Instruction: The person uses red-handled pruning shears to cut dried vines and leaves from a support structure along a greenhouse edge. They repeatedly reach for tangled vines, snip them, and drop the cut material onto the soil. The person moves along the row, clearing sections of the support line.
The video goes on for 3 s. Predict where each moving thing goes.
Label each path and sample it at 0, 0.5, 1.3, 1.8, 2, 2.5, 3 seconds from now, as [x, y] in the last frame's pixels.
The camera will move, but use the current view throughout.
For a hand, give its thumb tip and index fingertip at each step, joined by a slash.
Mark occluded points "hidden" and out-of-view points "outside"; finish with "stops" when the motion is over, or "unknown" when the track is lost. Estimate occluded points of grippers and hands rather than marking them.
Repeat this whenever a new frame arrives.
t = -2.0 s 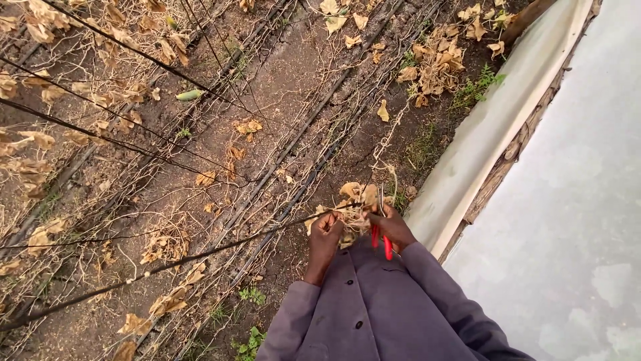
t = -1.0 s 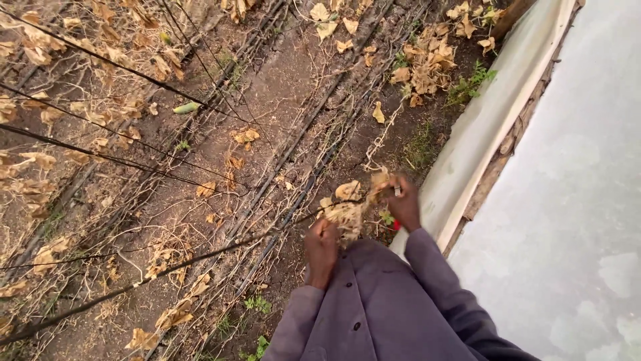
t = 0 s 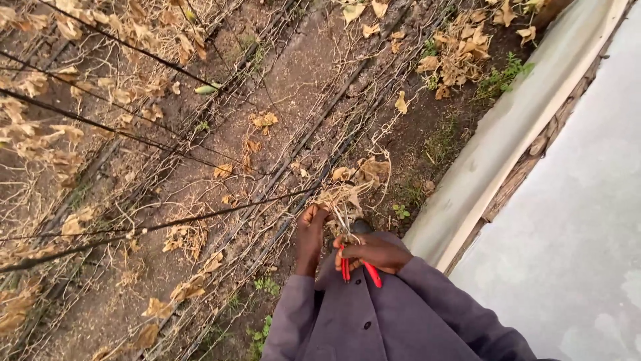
red-handled pruning shears: [352, 245] [357, 241] [361, 228] [360, 248] [349, 200] [363, 204] [365, 213]
tangled dried vine with leaves: [343, 193] [336, 193] [338, 195] [338, 195] [335, 191] [341, 188] [357, 193]
left hand: [328, 213]/[324, 224] [335, 214]/[329, 230] [323, 217]/[331, 222] [332, 220]/[331, 237] [331, 226]/[328, 244] [316, 204]/[316, 225] [322, 180]/[323, 189]
right hand: [333, 255]/[334, 243] [348, 251]/[349, 250] [350, 227]/[350, 227] [335, 225]/[340, 229] [342, 204]/[344, 212] [346, 208]/[362, 219] [350, 214]/[366, 225]

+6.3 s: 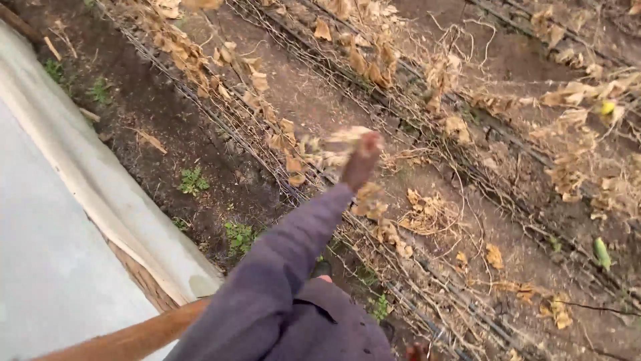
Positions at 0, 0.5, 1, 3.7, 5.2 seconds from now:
red-handled pruning shears: hidden [437, 270] [420, 255] hidden outside
dried vine with large leaves: [335, 148] [428, 229] [402, 239] [435, 320] [441, 348]
left hand: [386, 150]/[382, 136] [423, 213]/[430, 215] [416, 229]/[417, 230] [318, 256]/[321, 239] [405, 314]/[389, 311]

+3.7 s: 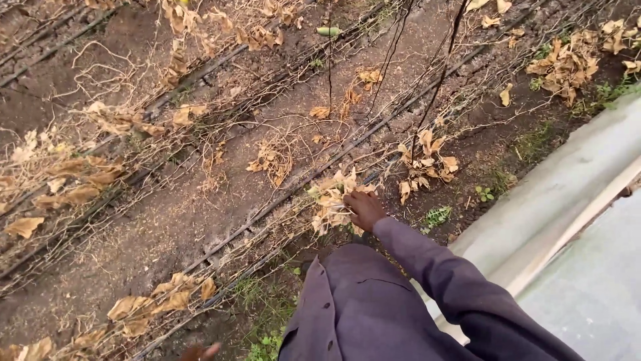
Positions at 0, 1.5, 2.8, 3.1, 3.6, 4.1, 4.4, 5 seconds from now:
red-handled pruning shears: hidden [396, 234] [384, 255] [387, 250] [389, 241] [410, 247] [420, 239] [457, 249]
dried vine with large leaves: [335, 201] [347, 212] [359, 229] [357, 225] [360, 228] [356, 232] [357, 230] [347, 232]
left hand: [237, 327]/[228, 314] [315, 238]/[308, 255] [333, 255]/[322, 271] [335, 257]/[325, 272] [339, 260]/[326, 274] [325, 256]/[321, 269] [328, 256]/[324, 267] [314, 245]/[312, 256]
right hand: [352, 217]/[343, 204] [385, 238]/[381, 232] [375, 262]/[365, 265] [380, 246]/[370, 253] [379, 240]/[375, 243] [395, 239]/[392, 247] [402, 231]/[406, 226] [442, 238]/[447, 238]

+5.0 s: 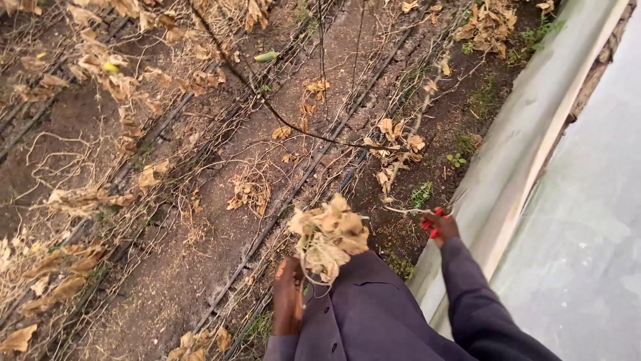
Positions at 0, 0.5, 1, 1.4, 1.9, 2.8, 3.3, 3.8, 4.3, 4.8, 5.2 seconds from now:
red-handled pruning shears: [437, 218] [375, 213] [372, 212] [420, 198] [402, 215] [389, 212] [377, 201] [388, 215] [371, 193] [409, 255] [400, 241]
dried vine with large leaves: [329, 237] [334, 236] [339, 240] [341, 240] [337, 238] [342, 240] [341, 237] [350, 244] [337, 233] [327, 247] [293, 217]
left hand: [297, 260]/[299, 271] [307, 266]/[308, 273] [315, 271]/[319, 268] [308, 274]/[304, 271] [309, 272]/[309, 266] [318, 273]/[313, 267] [322, 279]/[314, 270] [313, 276]/[310, 269] [316, 288]/[324, 284] [272, 261]/[283, 259] [232, 247]/[242, 244]
right hand: [420, 212]/[425, 211] [368, 219]/[360, 215] [361, 219]/[369, 201] [405, 199]/[407, 201] [394, 222]/[400, 208] [379, 221]/[384, 206] [366, 205]/[371, 196] [378, 221]/[380, 212] [358, 194]/[367, 185] [402, 257]/[409, 251] [436, 282]/[443, 295]

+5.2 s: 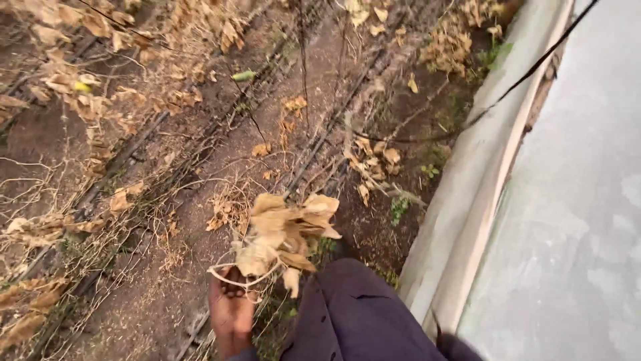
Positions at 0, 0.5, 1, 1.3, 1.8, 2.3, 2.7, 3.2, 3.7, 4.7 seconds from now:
red-handled pruning shears: [391, 255] [378, 232] [343, 242] [351, 247] [345, 241] [373, 232] [423, 217] [475, 215] [419, 209] [386, 186]
dried vine with large leaves: [283, 236] [300, 245] [311, 269] [318, 269] [309, 258] [315, 261] [338, 246] [399, 219] [328, 198] [348, 192]
left hand: [225, 268]/[235, 264] [268, 274]/[279, 272] [267, 276]/[265, 287] [274, 274]/[272, 279] [303, 289]/[300, 294] [274, 285]/[280, 283] [273, 283]/[267, 298] [254, 276]/[253, 289] [271, 274]/[268, 292] [266, 300]/[261, 301]
right hand: [423, 295]/[432, 308] [357, 243]/[365, 229] [327, 256]/[333, 243] [342, 264]/[348, 234] [331, 263]/[336, 231] [366, 236]/[366, 225] [419, 215]/[422, 205] [474, 221]/[479, 212] [406, 215]/[417, 208] [385, 174]/[386, 174]

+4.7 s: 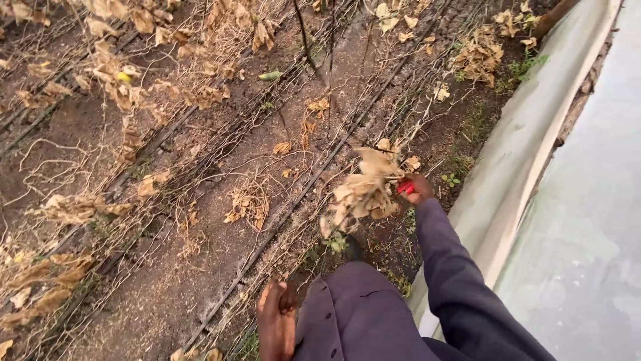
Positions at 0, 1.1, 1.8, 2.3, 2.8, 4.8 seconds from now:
red-handled pruning shears: [404, 187] [425, 146] [483, 116] [483, 108] [479, 118] outside
dried vine with large leaves: [365, 191] [443, 123] [458, 120] [466, 99] [449, 113] outside
right hand: [403, 174]/[404, 174] [430, 129]/[433, 133] [482, 100]/[477, 108] [490, 94]/[479, 99] [476, 107]/[477, 108] outside

